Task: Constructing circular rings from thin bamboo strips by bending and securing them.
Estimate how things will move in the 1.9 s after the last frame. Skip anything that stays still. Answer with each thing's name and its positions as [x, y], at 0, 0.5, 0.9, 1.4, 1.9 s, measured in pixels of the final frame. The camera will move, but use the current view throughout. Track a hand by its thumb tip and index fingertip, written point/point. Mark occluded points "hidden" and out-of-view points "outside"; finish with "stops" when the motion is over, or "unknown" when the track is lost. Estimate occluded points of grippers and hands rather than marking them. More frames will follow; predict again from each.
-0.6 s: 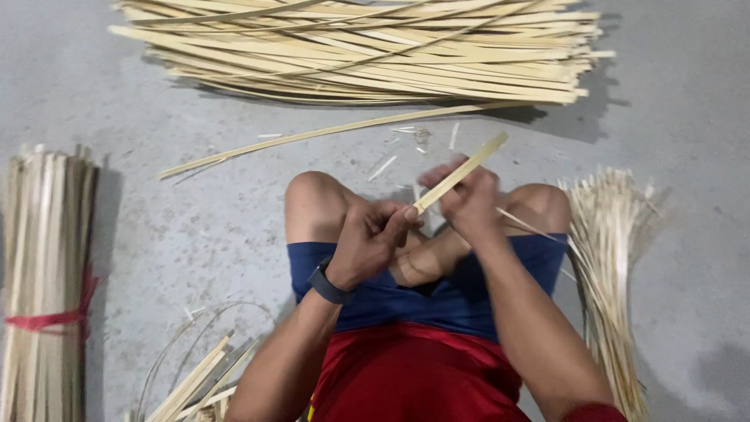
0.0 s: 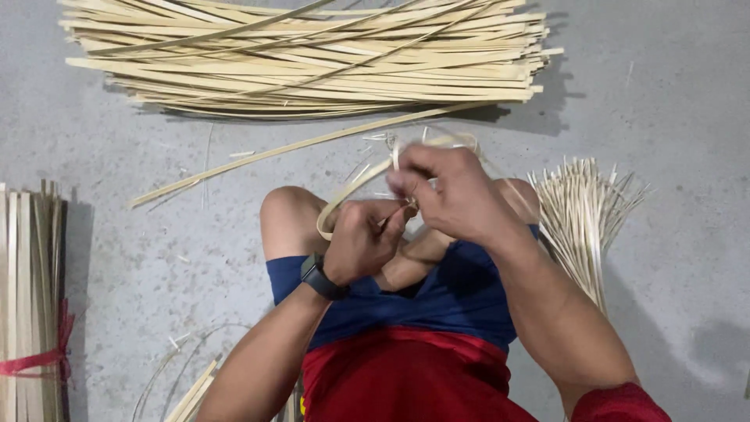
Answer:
bamboo strip ring: [396, 182] [499, 225] [407, 159] [503, 201] [419, 141]
thin pale bamboo binding strip: [396, 158] [428, 142] [391, 188] [491, 174] hidden
left hand: [412, 210]/[411, 216] [439, 254]/[442, 262] [412, 217]/[419, 208] [416, 244]/[427, 243] [404, 217]/[406, 217]
right hand: [396, 184]/[407, 186] [427, 157]/[425, 168] [419, 218]/[422, 196] [400, 194]/[395, 186] [402, 231]/[404, 206]

